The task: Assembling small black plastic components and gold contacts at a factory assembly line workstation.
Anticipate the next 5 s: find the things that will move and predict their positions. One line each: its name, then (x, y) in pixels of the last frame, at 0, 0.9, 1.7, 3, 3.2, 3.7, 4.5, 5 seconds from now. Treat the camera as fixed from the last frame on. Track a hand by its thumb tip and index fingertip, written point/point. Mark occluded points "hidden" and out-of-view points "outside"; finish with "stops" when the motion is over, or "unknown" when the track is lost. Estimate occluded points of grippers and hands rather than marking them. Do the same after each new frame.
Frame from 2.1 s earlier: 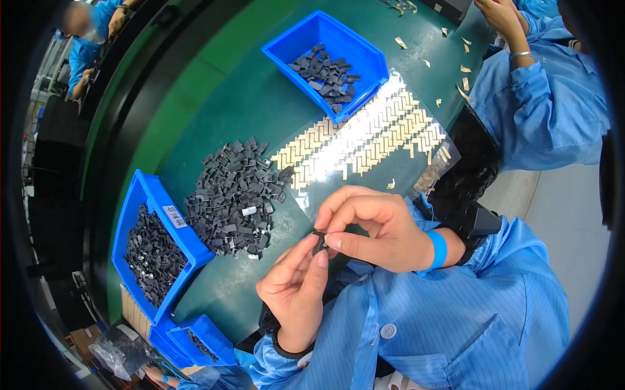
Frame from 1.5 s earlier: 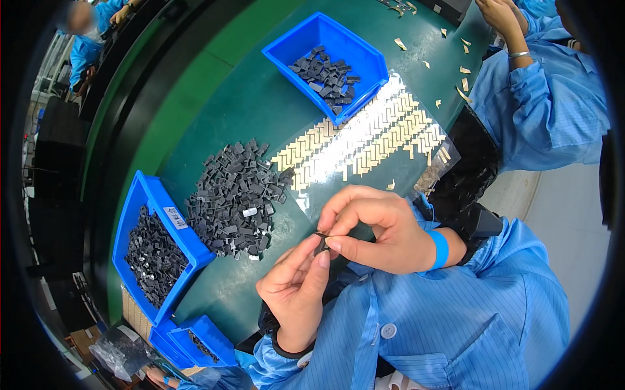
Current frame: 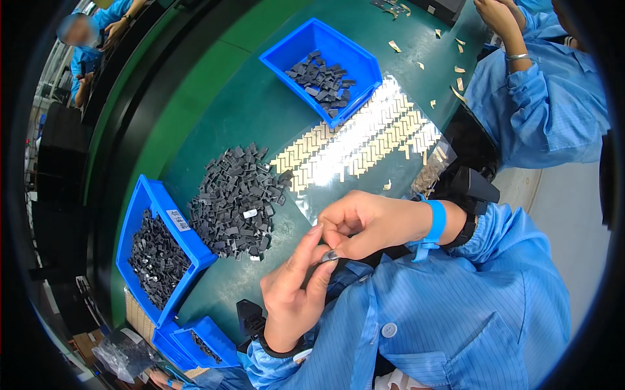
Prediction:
small black plastic piece: (329, 256) (346, 283) hidden hidden hidden hidden hidden hidden
gold-backed black adhesive strip: hidden hidden hidden (335, 232) (337, 242) (340, 242) (343, 243) (335, 243)
left hand: (333, 266)/(312, 228) (327, 298)/(343, 280) (339, 199)/(328, 160) (340, 254)/(346, 236) (342, 254)/(348, 244) (345, 251)/(344, 242) (342, 255)/(350, 246) (328, 251)/(326, 240)
right hand: (334, 261)/(343, 258) (353, 284)/(365, 251) (350, 195)/(342, 178) (354, 254)/(347, 239) (358, 256)/(346, 247) (356, 246)/(353, 240) (364, 250)/(357, 241) (351, 249)/(349, 245)

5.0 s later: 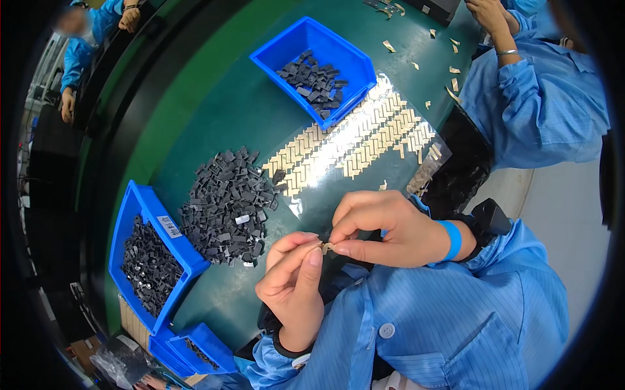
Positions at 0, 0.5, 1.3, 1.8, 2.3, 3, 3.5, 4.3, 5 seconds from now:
gold-backed black adhesive strip: (326, 247) (325, 245) (325, 243) (336, 242) (339, 230) (344, 213) (345, 186) (314, 239) (315, 231)
left hand: (319, 255)/(317, 243) (323, 258)/(319, 244) (320, 256)/(325, 244) (324, 254)/(336, 245) (329, 267)/(331, 261) (335, 255)/(329, 243) (278, 201)/(274, 191) (318, 261)/(316, 228) (314, 261)/(306, 236)
right hand: (344, 252)/(342, 248) (336, 254)/(333, 246) (337, 253)/(329, 247) (348, 249)/(343, 245) (446, 173)/(449, 168) (351, 211)/(353, 210) (362, 190)/(361, 190) (336, 263)/(324, 235) (330, 243)/(327, 236)

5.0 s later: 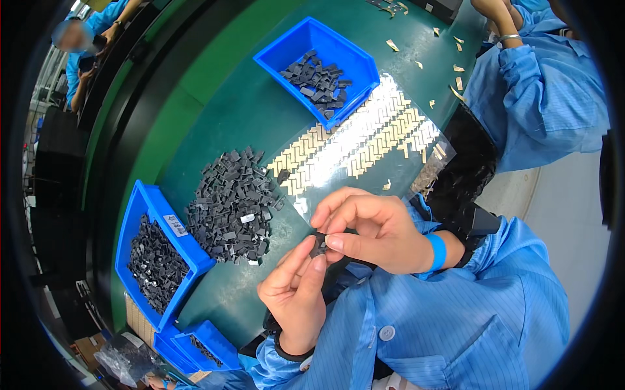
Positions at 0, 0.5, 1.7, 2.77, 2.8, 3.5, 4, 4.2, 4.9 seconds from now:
small black plastic piece: (319, 246) (317, 248) (320, 252) (322, 258) (323, 258) (324, 256) (167, 293) (134, 296) hidden
left hand: (317, 264)/(310, 239) (318, 264)/(308, 243) (320, 266)/(309, 245) (323, 269)/(295, 237) (323, 270)/(294, 236) (317, 268)/(318, 242) (248, 305)/(252, 288) (133, 309)/(125, 297) (298, 206)/(279, 159)
right hand: (333, 247)/(330, 241) (332, 251)/(331, 248) (329, 255)/(335, 249) (336, 262)/(331, 256) (336, 261)/(332, 257) (330, 261)/(344, 265) (351, 259)/(370, 233) (352, 187)/(360, 177) (308, 198)/(300, 188)

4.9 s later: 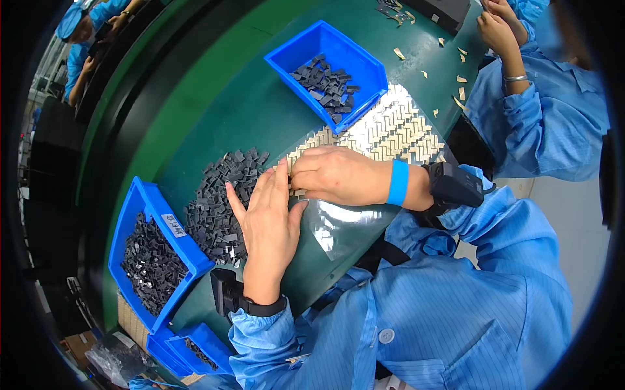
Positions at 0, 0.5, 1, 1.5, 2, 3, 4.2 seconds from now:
gold-backed black adhesive strip: hidden hidden (336, 245) (337, 254) (352, 246) hidden (330, 256)
left hand: (301, 209)/(284, 161) (301, 209)/(285, 161) (322, 256)/(328, 229) (336, 269)/(341, 258) (341, 266)/(344, 258) (321, 273)/(327, 264) (326, 265)/(328, 255)
right hand: (312, 201)/(304, 190) (300, 186)/(296, 179) (353, 244)/(347, 238) (357, 268)/(355, 256) (365, 246)/(362, 241) (347, 277)/(350, 268) (428, 215)/(428, 214)

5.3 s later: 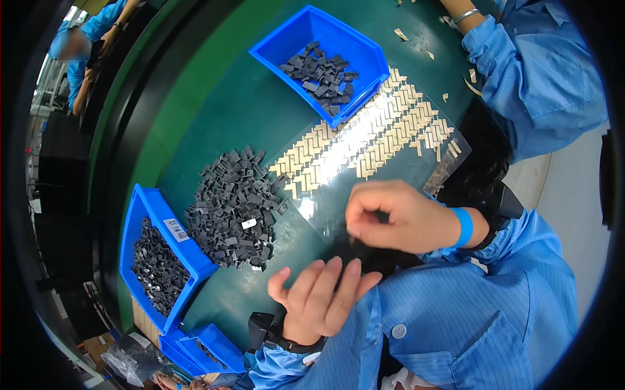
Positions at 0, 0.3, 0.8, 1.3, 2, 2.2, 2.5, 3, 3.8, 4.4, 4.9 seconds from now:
small black plastic piece: hidden hidden (281, 232) (319, 259) (322, 257) (321, 256) (322, 256) (319, 254) (327, 266) (337, 266) (346, 265)
gold-backed black adhesive strip: (351, 238) (357, 197) (357, 220) (327, 248) (317, 247) (316, 245) (318, 246) (317, 246) hidden hidden hidden
left hand: (355, 275)/(356, 268) (290, 194)/(279, 177) (269, 236)/(282, 216) (299, 264)/(314, 245) (324, 274)/(311, 249) (324, 273)/(312, 248) (323, 273)/(313, 248) (312, 270)/(311, 248) (328, 275)/(307, 244) (345, 277)/(329, 245) (327, 279)/(335, 260)
right hand: (355, 234)/(361, 234) (370, 203)/(372, 200) (368, 224)/(372, 216) (341, 261)/(341, 254) (332, 259)/(336, 254) (332, 257)/(335, 253) (332, 259)/(336, 254) (330, 260)/(335, 256) (341, 270)/(336, 261) (341, 279)/(348, 273) (348, 277)/(356, 253)

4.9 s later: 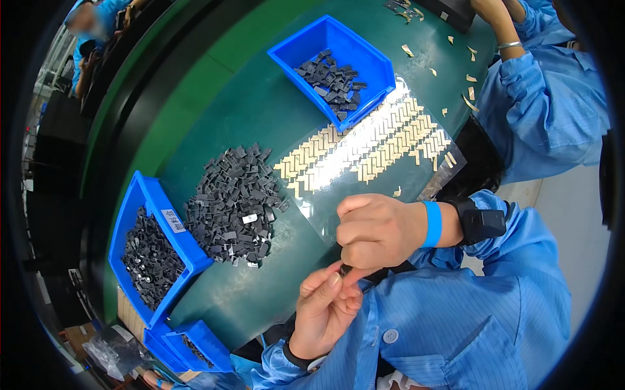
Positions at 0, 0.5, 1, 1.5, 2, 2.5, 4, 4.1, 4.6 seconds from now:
gold-backed black adhesive strip: hidden hidden hidden hidden (338, 228) (347, 251) (354, 244) (351, 243) (341, 239)
left hand: (324, 282)/(335, 264) (144, 283)/(117, 271) (310, 202)/(300, 154) (310, 196)/(302, 155) (330, 249)/(336, 214) (344, 267)/(352, 256) (348, 254)/(361, 249) (346, 257)/(359, 252) (330, 252)/(335, 242)
right hand: (346, 281)/(356, 258) (329, 190)/(332, 179) (327, 199)/(312, 179) (319, 185)/(311, 175) (359, 231)/(350, 226) (374, 267)/(367, 250) (368, 257)/(359, 241) (366, 252)/(357, 241) (359, 244)/(356, 236)

